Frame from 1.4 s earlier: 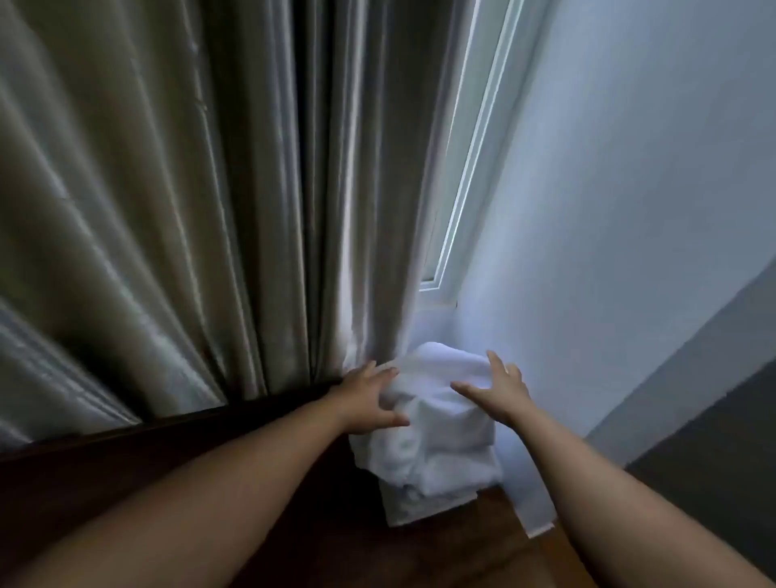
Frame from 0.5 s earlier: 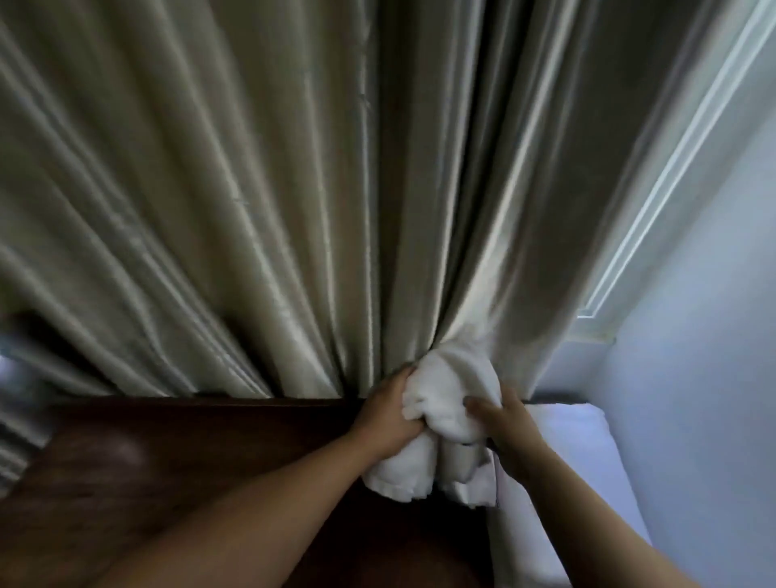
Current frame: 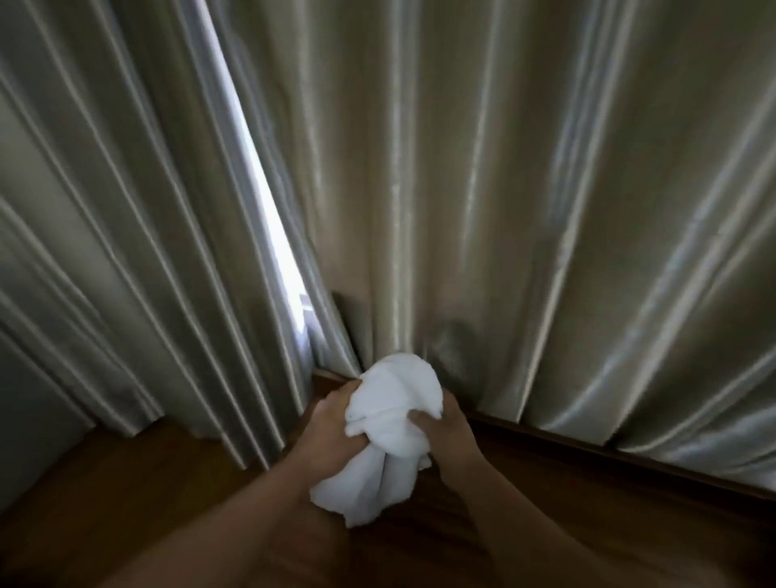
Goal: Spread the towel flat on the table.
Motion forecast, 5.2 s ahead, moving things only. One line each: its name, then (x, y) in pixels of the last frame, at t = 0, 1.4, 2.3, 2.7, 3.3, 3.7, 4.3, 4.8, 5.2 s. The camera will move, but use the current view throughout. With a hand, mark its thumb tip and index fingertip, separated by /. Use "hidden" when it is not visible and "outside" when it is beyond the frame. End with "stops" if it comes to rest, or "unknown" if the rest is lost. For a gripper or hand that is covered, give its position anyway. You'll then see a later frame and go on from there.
white hand towel with printed logo: (393, 410) (392, 386) outside outside outside outside outside outside outside
white hand towel: (364, 485) (362, 451) stops
left hand: (381, 421)/(375, 381) (349, 326)/(351, 340) outside (444, 513)/(437, 496) (434, 575)/(439, 531) (443, 572)/(439, 532) (457, 571)/(438, 516) (459, 546)/(435, 492) (430, 491)/(405, 465)
right hand: (404, 407)/(420, 385) (494, 344)/(496, 362) outside outside/(729, 572) outside outside outside outside outside

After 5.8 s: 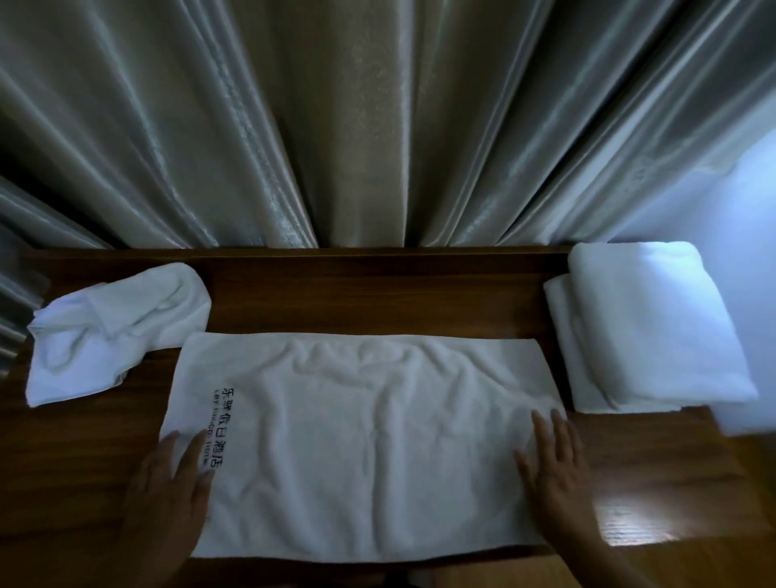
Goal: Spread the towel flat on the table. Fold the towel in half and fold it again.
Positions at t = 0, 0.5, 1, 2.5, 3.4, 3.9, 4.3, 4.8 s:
white hand towel with printed logo: (367, 443) (362, 442) (368, 446) (395, 416) (312, 464) (418, 444) (491, 445) (490, 450)
left hand: (209, 475)/(198, 440) (171, 508)/(158, 524) (154, 549)/(137, 520) (155, 560)/(145, 551) (170, 553)/(156, 543) (448, 544)/(436, 535) (611, 550)/(605, 551) (627, 540)/(627, 539)
right hand: (519, 449)/(540, 418) (559, 479)/(542, 480) (581, 505)/(597, 498) (247, 400)/(253, 372) (203, 333)/(201, 335) (431, 303)/(425, 298) (549, 324)/(535, 328) (546, 341)/(535, 338)

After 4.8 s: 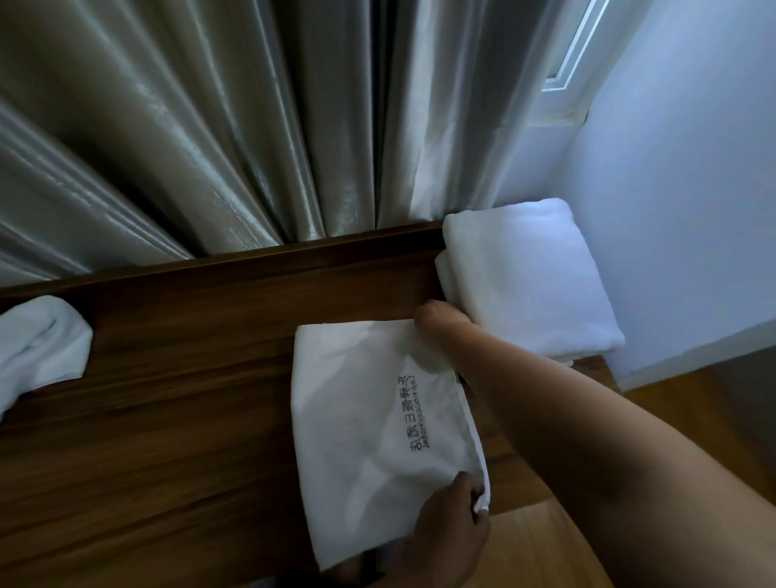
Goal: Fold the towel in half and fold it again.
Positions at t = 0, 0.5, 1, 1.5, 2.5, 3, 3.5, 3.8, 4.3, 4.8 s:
white hand towel with printed logo: (382, 434) (385, 419) (271, 416) (248, 424) (246, 425) (214, 416) (85, 371) (10, 325) (65, 298) (180, 379)
left hand: (492, 503)/(487, 503) (445, 548)/(440, 486) (244, 513)/(254, 454) (154, 475)/(166, 491) (141, 511)/(140, 497) (82, 497)/(83, 467) outside outside outside (54, 480)/(42, 476)
right hand: (429, 317)/(425, 316) (416, 316)/(419, 311) (334, 322)/(322, 310) (327, 427)/(338, 432) (331, 473)/(335, 499) (330, 423)/(337, 445) (241, 319)/(247, 276) (240, 206)/(263, 240) (257, 187)/(275, 178) (315, 435)/(307, 419)

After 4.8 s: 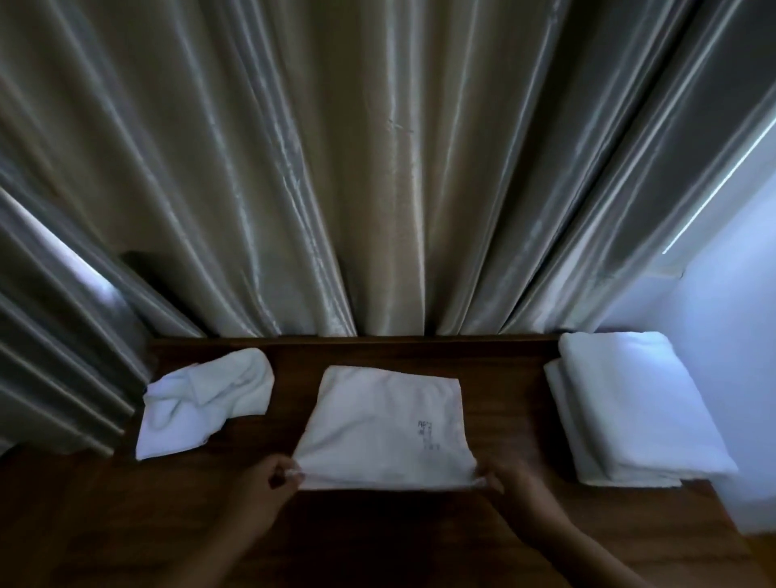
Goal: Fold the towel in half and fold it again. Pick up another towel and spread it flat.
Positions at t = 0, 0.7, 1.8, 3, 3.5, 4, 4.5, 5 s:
white hand towel with printed logo: (386, 430) (384, 435) (391, 431) (287, 385) (206, 386) stops
white hand towel: (200, 399) (200, 399) (200, 399) hidden hidden (318, 495) (392, 500) (424, 481)
left hand: (300, 488)/(300, 482) (309, 408)/(309, 406) (340, 429)/(340, 405) unknown
right hand: (477, 496)/(473, 481) (463, 421)/(467, 431) (413, 457)/(421, 420) (273, 420)/(267, 390) (189, 415)/(195, 385) (364, 470)/(361, 457) (459, 489)/(460, 468) (359, 489)/(352, 475)

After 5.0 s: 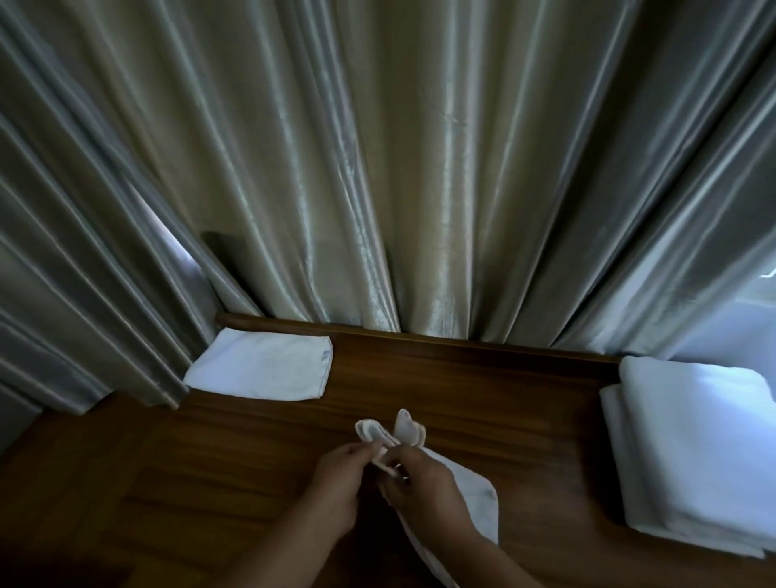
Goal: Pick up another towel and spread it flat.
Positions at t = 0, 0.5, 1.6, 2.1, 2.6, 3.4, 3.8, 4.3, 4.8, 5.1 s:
white hand towel: (443, 479) (396, 473) (417, 386) (406, 469) (404, 503) (401, 512) (399, 513) (409, 508) (379, 483) (330, 468)
left hand: (383, 445)/(389, 448) (352, 407)/(362, 405) (202, 294)/(206, 271) unknown
right hand: (378, 475)/(373, 460) (469, 371)/(462, 373) (734, 356)/(721, 341) (637, 565)/(626, 551) outside outside outside outside (385, 474)/(388, 453) (292, 409)/(286, 399)

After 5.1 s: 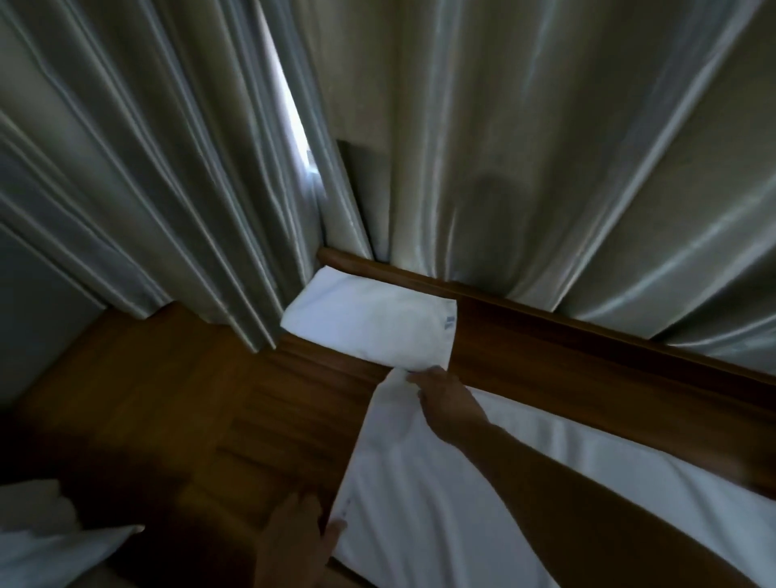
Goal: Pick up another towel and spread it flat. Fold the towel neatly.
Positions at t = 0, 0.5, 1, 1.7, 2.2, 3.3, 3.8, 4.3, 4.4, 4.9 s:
white hand towel: (509, 497) (487, 522) (576, 563) outside outside outside (731, 572) outside outside outside
left hand: (347, 512)/(325, 514) (336, 535)/(334, 550) (382, 553)/(383, 584) outside outside outside (635, 528)/(632, 515) (636, 304)/(687, 311) (656, 251)/(745, 259) (617, 210)/(704, 196)
right hand: (423, 389)/(410, 373) (398, 383)/(389, 373) (452, 373)/(439, 367) outside outside outside outside outside outside outside

